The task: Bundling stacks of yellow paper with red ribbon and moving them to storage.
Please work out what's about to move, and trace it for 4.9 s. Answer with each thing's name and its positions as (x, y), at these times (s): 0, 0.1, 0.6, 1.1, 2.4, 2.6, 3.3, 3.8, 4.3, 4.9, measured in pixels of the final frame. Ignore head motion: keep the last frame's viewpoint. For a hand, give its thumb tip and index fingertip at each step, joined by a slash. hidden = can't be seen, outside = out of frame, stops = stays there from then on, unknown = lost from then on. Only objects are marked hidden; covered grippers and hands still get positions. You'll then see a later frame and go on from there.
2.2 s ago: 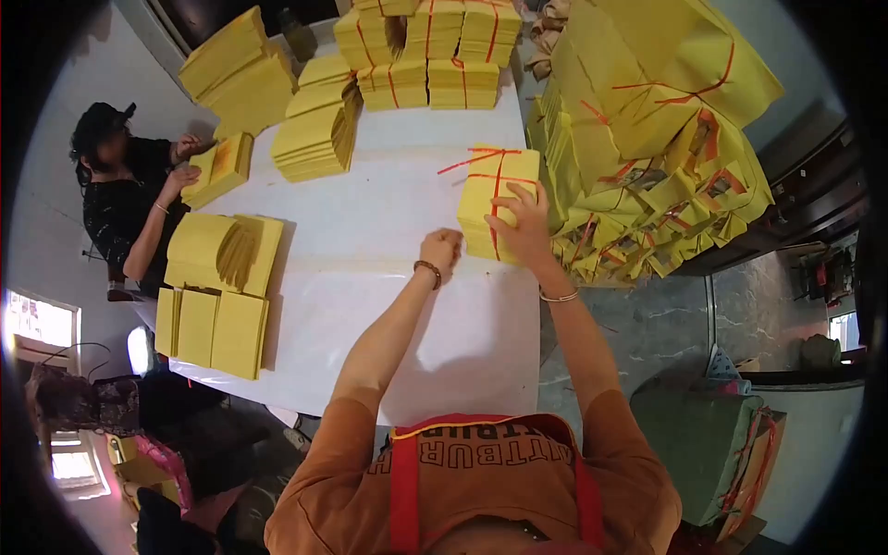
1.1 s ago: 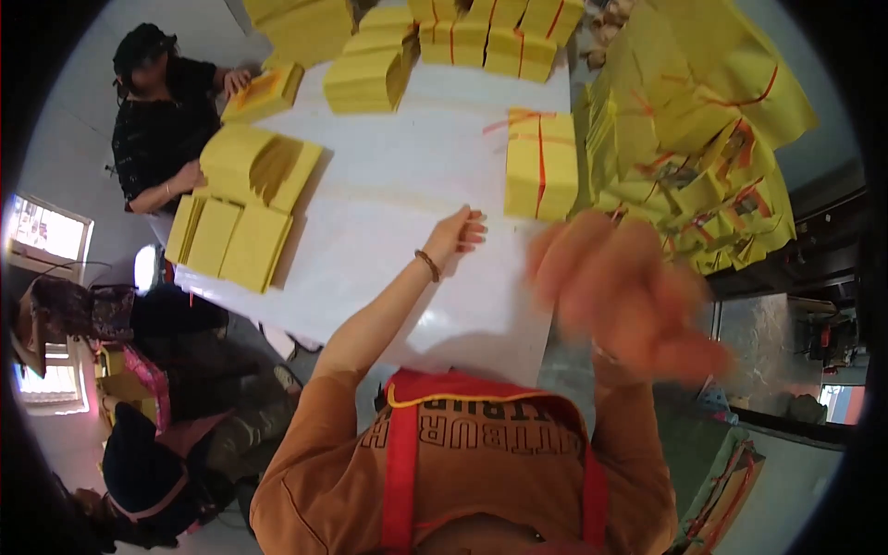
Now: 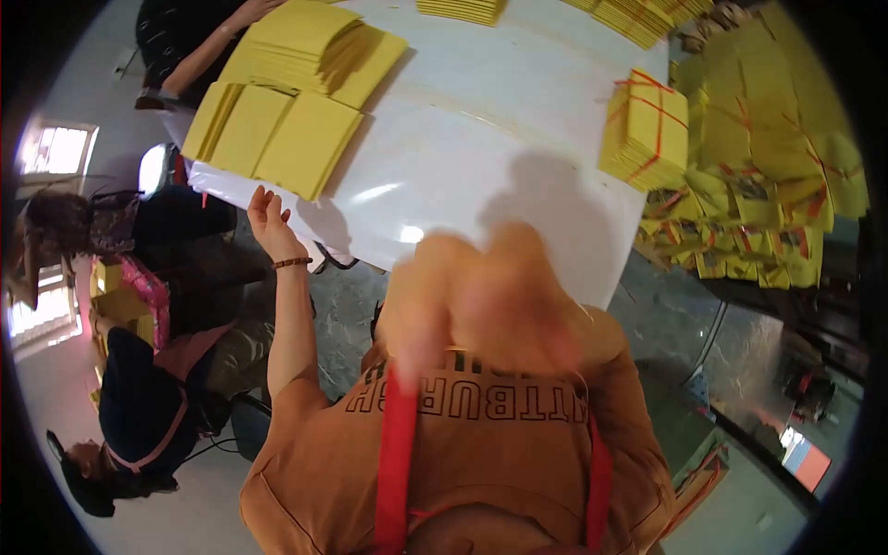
stack of folded yellow paper: (461, 10) (461, 10) (461, 10) (461, 10) (473, 8) (486, 22) (492, 194) (508, 182) (511, 151) (497, 189)
left hand: (278, 194)/(269, 185) (271, 192)/(256, 195) (283, 169)/(278, 171) (278, 161)/(277, 158) outside/(421, 10) (462, 8)/(465, 18) (443, 226)/(448, 134) (461, 210)/(472, 138) (488, 188)/(449, 97) (468, 226)/(468, 143)
right hand: (537, 310)/(470, 314) (407, 184)/(384, 179) (349, 136)/(361, 138) (312, 129)/(331, 118) outside/(495, 9) (514, 18)/(515, 27) (496, 245)/(551, 171) (508, 220)/(555, 175) (498, 213)/(508, 183) (489, 242)/(507, 174)

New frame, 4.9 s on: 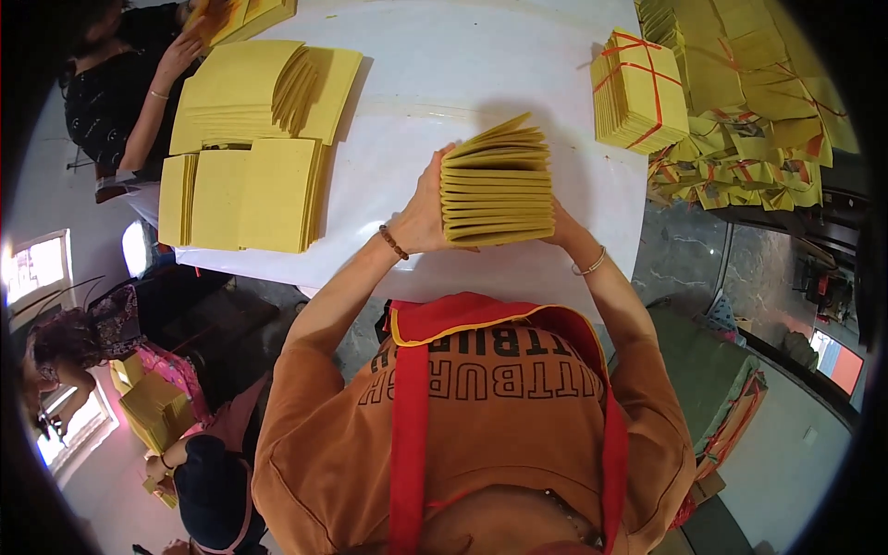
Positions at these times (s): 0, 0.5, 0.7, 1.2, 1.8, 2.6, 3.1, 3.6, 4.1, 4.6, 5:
stack of folded yellow paper: (497, 187) (493, 197) (488, 205) (486, 195) (483, 217) (470, 185) (466, 169) (460, 183) stops
thick stack of folded yellow paper: (250, 90) (250, 90) (250, 90) (250, 90) (250, 90) (250, 90) (250, 90) (250, 90) (262, 88) (248, 93) (244, 43)
left hand: (478, 236)/(455, 150) (472, 208)/(462, 169) (475, 211)/(461, 164) (454, 200)/(404, 149) (448, 215)/(435, 163) (438, 180)/(425, 156) (439, 168)/(420, 144) (352, 122)/(326, 97) (222, 83)/(196, 98) (211, 90)/(201, 104) (178, 71)/(182, 71)
right hand: (501, 243)/(501, 167) (492, 207)/(497, 150) (495, 209)/(504, 159) (501, 209)/(483, 155) (486, 210)/(460, 177) (524, 191)/(530, 172) (505, 181)/(515, 155) (532, 163)/(558, 140) (311, 64)/(323, 86) (268, 44)/(268, 74) (291, 11)/(283, 23)

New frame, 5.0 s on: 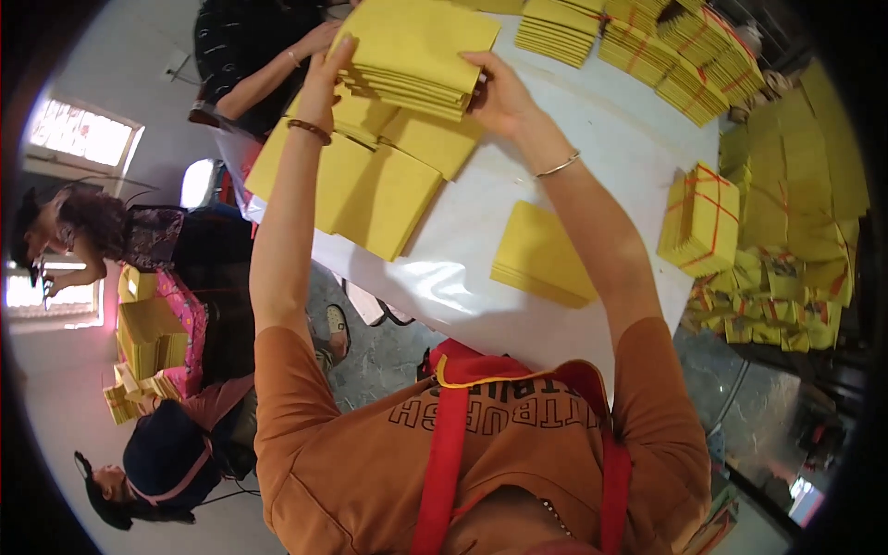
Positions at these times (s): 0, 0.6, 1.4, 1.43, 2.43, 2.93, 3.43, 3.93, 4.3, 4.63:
thick stack of folded yellow paper: (415, 58) (592, 186) (600, 175) (604, 173) (603, 166) (594, 177) (596, 175) (590, 174) (585, 173) (600, 156)
left hand: (349, 49)/(342, 50) (558, 204)/(555, 127) (563, 200)/(565, 146) (566, 198)/(567, 141) (582, 187)/(569, 116) (570, 206)/(572, 133) (571, 207)/(571, 133) (572, 203)/(571, 143) (566, 188)/(568, 166) (571, 197)/(574, 145)
right hand: (468, 54)/(452, 59) (602, 231)/(630, 183) (601, 210)/(634, 176) (604, 209)/(636, 176) (601, 216)/(628, 159) (577, 216)/(626, 165) (582, 208)/(624, 167) (578, 206)/(604, 176) (580, 199)/(591, 173) (589, 187)/(602, 165)

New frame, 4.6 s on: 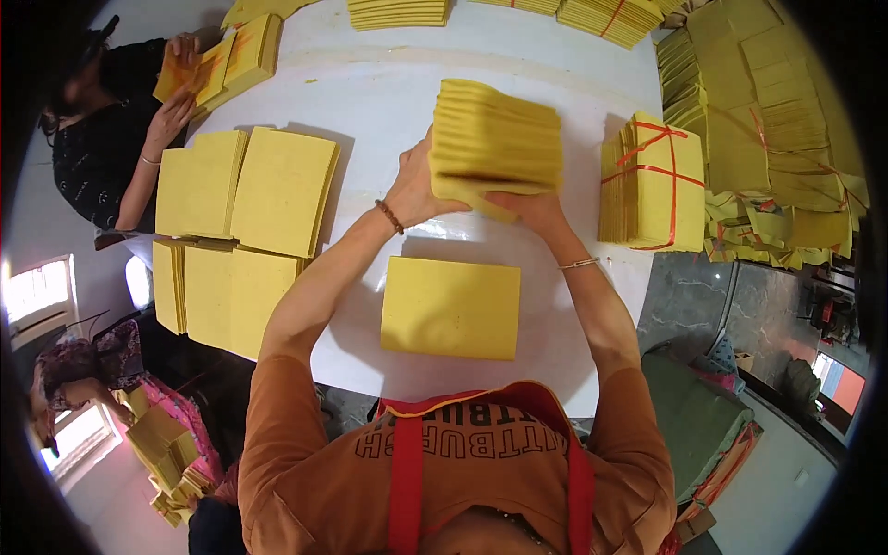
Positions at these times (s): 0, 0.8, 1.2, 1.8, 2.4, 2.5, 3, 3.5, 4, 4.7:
thick stack of folded yellow paper: (495, 144) (505, 126) (478, 169) (468, 158) (472, 158) (470, 156) (468, 155) (476, 155) (475, 134) (503, 121)
left hand: (471, 210)/(460, 136) (491, 148)/(400, 70) (464, 184)/(499, 95) (377, 165)/(406, 108) (380, 100)/(435, 100) (379, 114)/(437, 114) (450, 212)/(425, 128) (456, 202)/(440, 132) (460, 175)/(459, 147) (473, 201)/(464, 127)
right hand: (490, 192)/(504, 151) (524, 159)/(462, 130) (492, 225)/(525, 133) (478, 202)/(512, 115) (478, 207)/(509, 117) (476, 203)/(510, 117) (470, 197)/(511, 114) (480, 206)/(504, 126) (475, 184)/(508, 123) (498, 188)/(534, 118)

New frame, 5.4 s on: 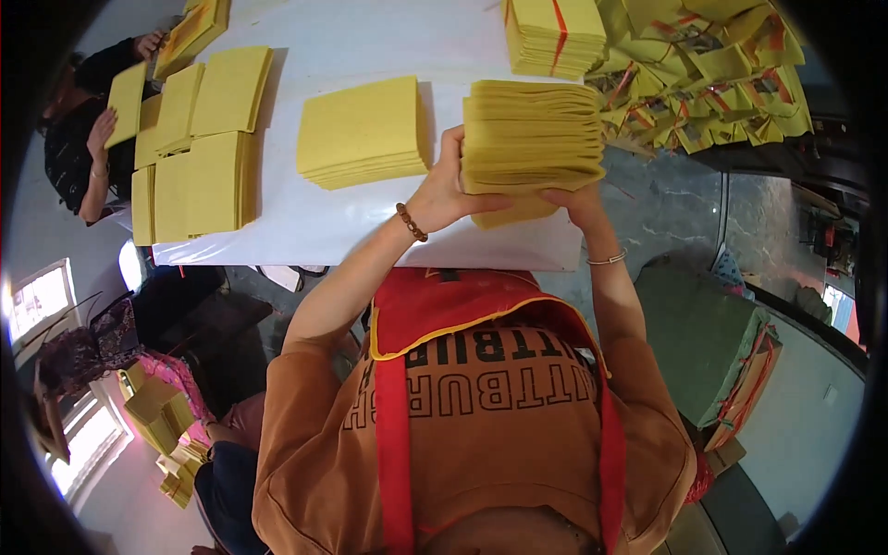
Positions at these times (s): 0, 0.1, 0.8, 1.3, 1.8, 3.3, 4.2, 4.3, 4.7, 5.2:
thick stack of folded yellow paper: (531, 143) (526, 154) (521, 171) (522, 177) (523, 176) (523, 161) (523, 158) (522, 157) (526, 163) (564, 160)
left hand: (508, 207)/(478, 126) (505, 209)/(476, 138) (502, 231)/(465, 140) (507, 218)/(476, 143) (512, 206)/(474, 138) (516, 213)/(480, 120) (472, 124)/(500, 130) (480, 119)/(499, 131) (493, 129)/(495, 126) (547, 204)/(535, 129)
right hand: (538, 191)/(553, 135) (534, 201)/(552, 142) (537, 215)/(560, 131) (529, 212)/(557, 146) (518, 208)/(563, 142) (520, 204)/(537, 148) (559, 149)/(525, 144) (558, 147)/(524, 143) (562, 148)/(523, 146) (568, 159)/(526, 132)

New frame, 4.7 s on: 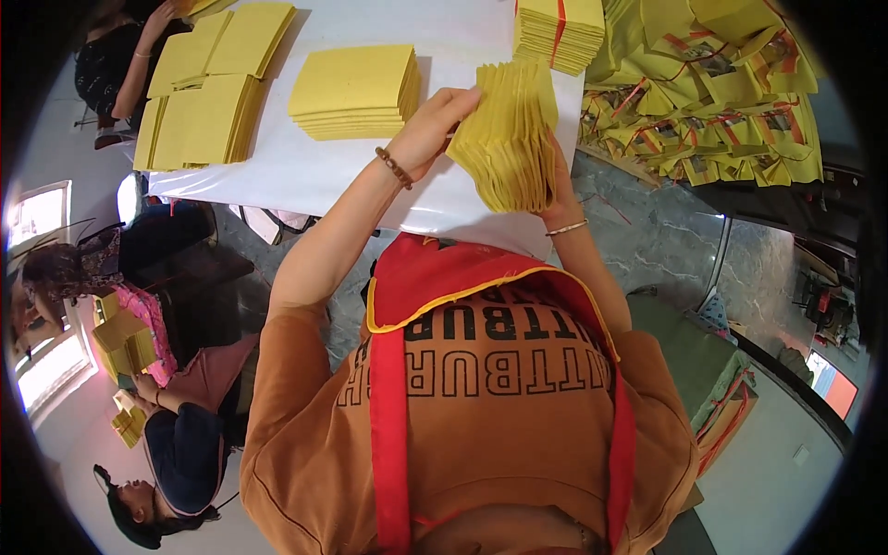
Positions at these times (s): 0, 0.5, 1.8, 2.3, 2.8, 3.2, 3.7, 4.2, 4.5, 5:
thick stack of folded yellow paper: (506, 135) (538, 126) (524, 127) (541, 132) (526, 137) (503, 161) (500, 167) (511, 160) (495, 125) (396, 29)
left hand: (472, 91)/(480, 95) (510, 160)/(506, 86) (470, 159)/(469, 112) (469, 164)/(470, 139) (486, 202)/(454, 101) (477, 189)/(470, 145) (477, 201)/(461, 141) (489, 193)/(466, 138) (403, 121)/(430, 101) (329, 53)/(307, 36)
right hand: (547, 128)/(508, 121) (546, 132)/(507, 102) (535, 130)/(502, 102) (551, 139)/(513, 106) (514, 188)/(524, 141) (496, 202)/(525, 139) (515, 207)/(537, 129) (534, 167)/(550, 111) (544, 111)/(523, 96) (458, 17)/(441, 19)

